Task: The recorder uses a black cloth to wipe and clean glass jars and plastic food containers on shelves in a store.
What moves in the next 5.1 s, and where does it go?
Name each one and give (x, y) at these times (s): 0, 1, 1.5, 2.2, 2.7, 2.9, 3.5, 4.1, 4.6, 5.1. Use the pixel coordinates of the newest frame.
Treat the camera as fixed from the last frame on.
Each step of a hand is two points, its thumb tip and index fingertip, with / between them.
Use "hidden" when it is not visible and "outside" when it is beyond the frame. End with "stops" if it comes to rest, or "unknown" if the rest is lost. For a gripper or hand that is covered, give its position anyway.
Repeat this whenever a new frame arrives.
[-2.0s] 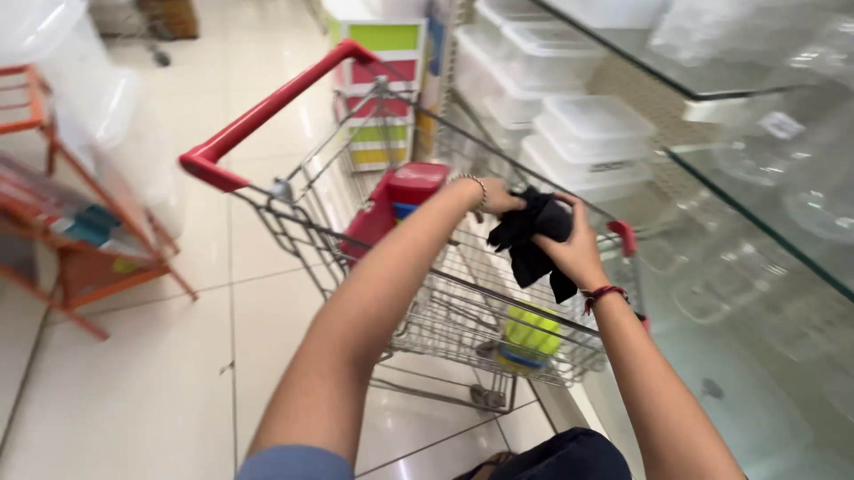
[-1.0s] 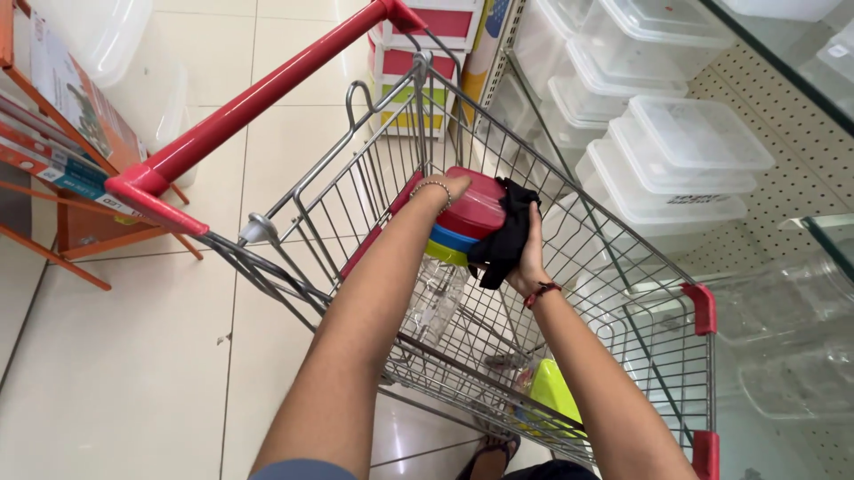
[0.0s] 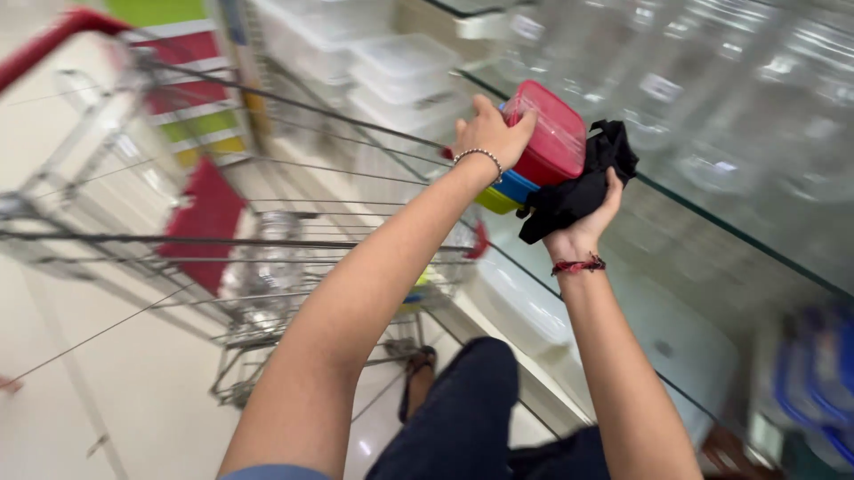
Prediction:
black cloth: (582, 191) (672, 274) (630, 276) (665, 276) (633, 277) (651, 272) (663, 305) (636, 283) (683, 300) (645, 291)
red-topped stack of colored containers: (536, 147) (621, 304) (618, 313) (636, 304) (630, 318) (633, 314) (639, 302) (635, 312) (645, 303) (634, 308)
left hand: (537, 115)/(484, 110) (611, 282)/(605, 250) (631, 331)/(637, 257) (645, 334)/(621, 257) (647, 332)/(631, 260) (644, 337)/(617, 259) (643, 335)/(623, 258) (640, 330)/(626, 255) (644, 333)/(621, 255) (642, 331)/(617, 256)
right hand: (614, 168)/(578, 152) (669, 290)/(692, 271) (620, 287)/(652, 260) (662, 281)/(690, 259) (628, 285)/(648, 266) (648, 280)/(670, 265) (667, 315)/(674, 296) (625, 289)/(639, 275) (676, 299)/(695, 292) (624, 285)/(641, 271)

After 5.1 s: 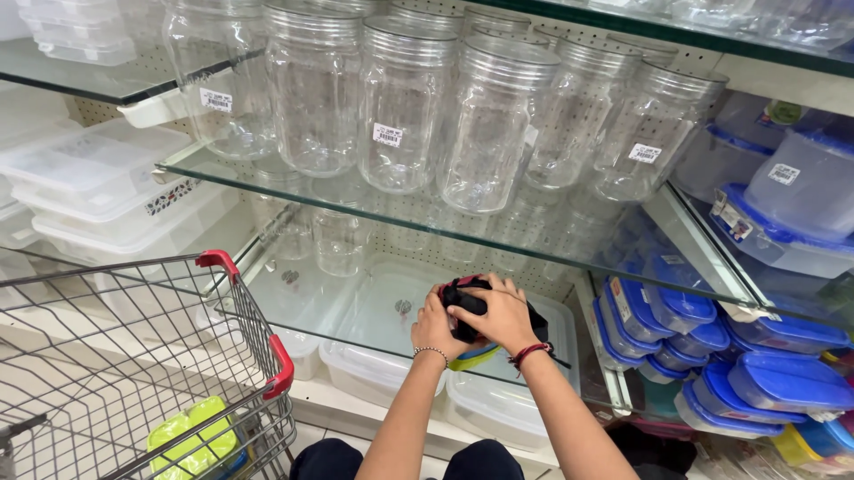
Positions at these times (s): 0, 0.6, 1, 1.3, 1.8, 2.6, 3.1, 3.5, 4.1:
black cloth: (471, 309) (490, 292) (508, 341) (474, 313) (480, 333) (477, 349) (464, 326) (469, 337) (483, 361)
red-topped stack of colored containers: (470, 328) (468, 320) (461, 318) (442, 327) (440, 331) (438, 316) (429, 330) (437, 317) (454, 329)
left hand: (486, 345)/(439, 286) (489, 343)/(435, 288) (470, 337)/(419, 286) (429, 320)/(408, 330) (423, 313)/(414, 299) (427, 308)/(412, 294) (426, 315)/(412, 301) (433, 308)/(412, 299) (437, 320)/(418, 311)
right hand: (452, 313)/(461, 293) (480, 289)/(495, 273) (509, 300)/(506, 306) (451, 317)/(467, 298) (467, 309)/(486, 294) (469, 306)/(487, 298) (425, 317)/(420, 295) (465, 299)/(477, 280) (502, 324)/(511, 318)

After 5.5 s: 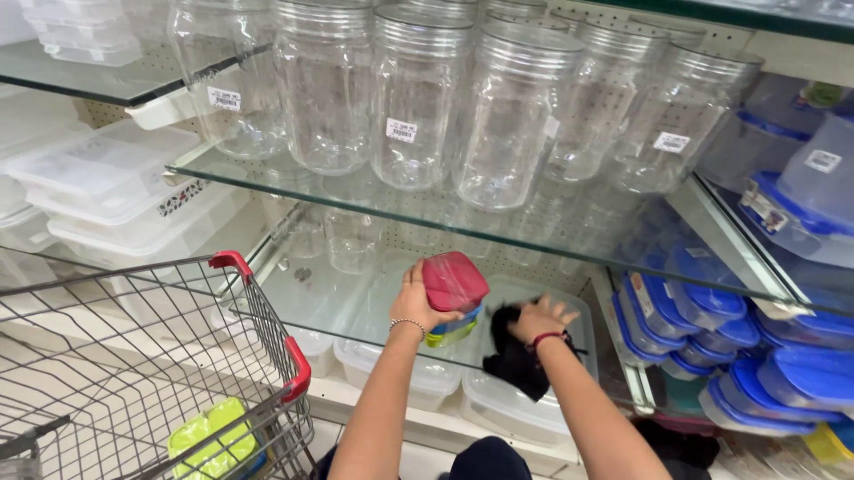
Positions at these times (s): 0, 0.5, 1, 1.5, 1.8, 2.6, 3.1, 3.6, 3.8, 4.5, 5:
black cloth: (518, 349) (540, 353) (540, 353) (526, 358) (437, 345) outside outside (192, 313) (297, 270) (562, 342) (540, 313)
red-topped stack of colored containers: (454, 296) (424, 259) stops
clear lidded jar: outside outside outside outside outside outside outside outside outside (530, 322) (518, 297)
left hand: (460, 320)/(419, 256) (419, 280)/(414, 248) (412, 259)/(408, 241) (385, 305)/(404, 274) (357, 297)/(355, 280) outside (74, 460)/outside (135, 288)/(103, 279) (255, 256)/(175, 207) (530, 351)/(493, 272) (528, 313)/(504, 272)
right hand: (500, 313)/(513, 292) (437, 292)/(440, 246) (435, 290)/(442, 242) (492, 355)/(524, 323) (439, 305)/(446, 304) (118, 455)/(127, 473) (99, 427)/(144, 441) (197, 262)/(223, 254) (307, 229)/(320, 223) (543, 316)/(550, 286) (507, 293)/(505, 271)

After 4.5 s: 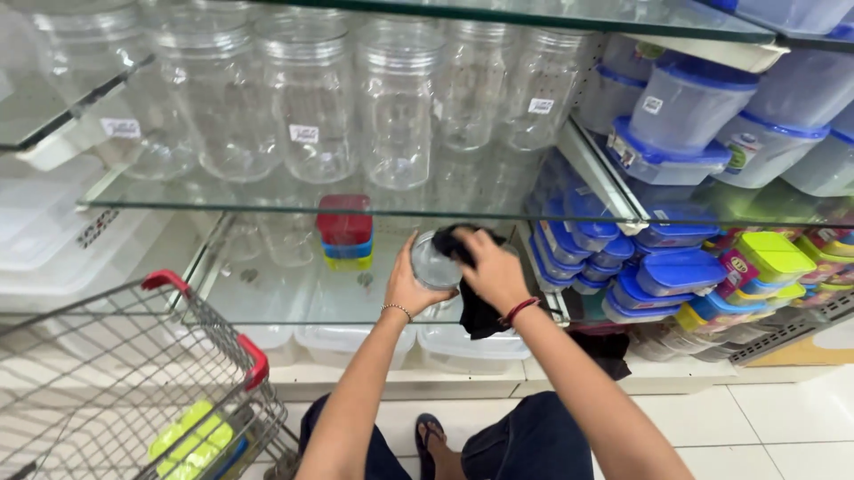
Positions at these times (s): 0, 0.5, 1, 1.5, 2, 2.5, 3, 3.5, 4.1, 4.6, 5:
black cloth: (474, 277) (456, 258) (476, 257) (464, 267) (455, 276) (476, 274) (450, 285) (479, 286) (477, 288) (481, 296) (465, 296)
clear lidded jar: (436, 264) (430, 250) (444, 254) (441, 253) (433, 260) (439, 261) (428, 251) (440, 282) (440, 282) (443, 289) (439, 289)
left hand: (455, 294)/(412, 231) (452, 262)/(427, 231) (465, 271)/(420, 227) (456, 271)/(426, 222) (449, 273)/(424, 227) (452, 275)/(413, 224) (443, 274)/(420, 215) (437, 316)/(414, 265) (440, 314)/(415, 255) (444, 324)/(419, 267) (433, 328)/(419, 274)
right hand: (458, 260)/(461, 233) (428, 247)/(423, 228) (455, 244)/(464, 232) (448, 235)/(453, 213) (441, 263)/(433, 245) (461, 234)/(471, 225) (448, 233)/(452, 231) (465, 268)/(470, 250) (467, 261)/(479, 256) (459, 262)/(470, 257) (456, 267)/(465, 258)

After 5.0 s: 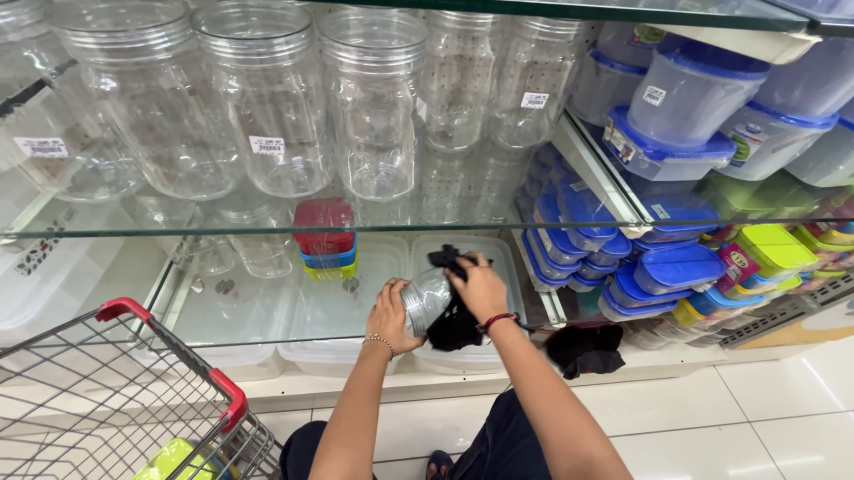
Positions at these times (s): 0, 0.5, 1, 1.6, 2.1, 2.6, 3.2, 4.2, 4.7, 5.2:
black cloth: (455, 304) (479, 306) (445, 304) (463, 301) (480, 321) (475, 330) (467, 321) (474, 313) stops
clear lidded jar: (427, 301) (435, 299) (423, 286) (431, 285) (420, 289) (417, 296) (410, 294) (395, 264) (393, 257) (394, 248)
left hand: (422, 337)/(405, 281) (412, 292)/(401, 303) (429, 313)/(412, 246) (426, 319)/(419, 250) (411, 286)/(355, 274) (406, 305)/(357, 274) (407, 300)/(351, 275) (399, 279)/(384, 229) (375, 238)/(378, 214) (375, 229)/(378, 210)
right hand: (445, 272)/(454, 261) (469, 268)/(482, 257) (432, 254)/(438, 253) (465, 249)/(477, 259) (482, 272)/(493, 284) (473, 279)/(484, 291) (464, 276)/(473, 285) (399, 291)/(400, 231) (402, 263)/(401, 213) (407, 241)/(405, 209)

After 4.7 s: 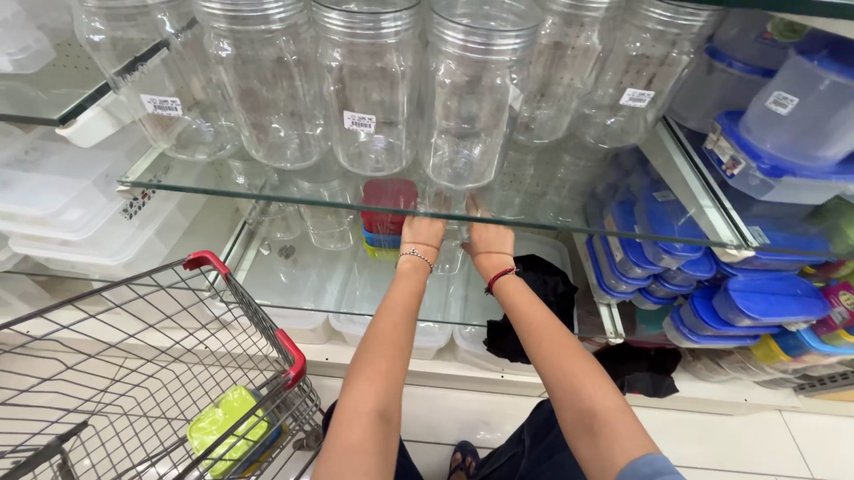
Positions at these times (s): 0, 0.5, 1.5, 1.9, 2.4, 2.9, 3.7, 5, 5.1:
black cloth: (534, 307) (534, 307) (534, 307) (526, 321) (511, 345) (303, 373) (243, 422) (467, 355) (508, 357)
clear lidded jar: (454, 240) (454, 230) (456, 230) (435, 233) stops
lime-topped stack of colored containers: (232, 433) (232, 433) (232, 433) (232, 433) (232, 433) (232, 433) outside (415, 305) (454, 313)
left hand: (438, 219)/(444, 195) (439, 209)/(444, 190) (442, 210)/(446, 185) (448, 267)/(443, 230) (496, 347)/(494, 327) (280, 295)/(285, 281) (219, 473)/(215, 475) (408, 272)/(399, 257) (445, 288)/(438, 275)
right hand: (463, 247)/(469, 196) (470, 226)/(472, 193) (476, 218)/(475, 188) (501, 273)/(536, 238) (518, 342)/(519, 326) (321, 298)/(316, 284) (232, 461)/(247, 404) (443, 291)/(450, 288) (484, 299)/(494, 301)

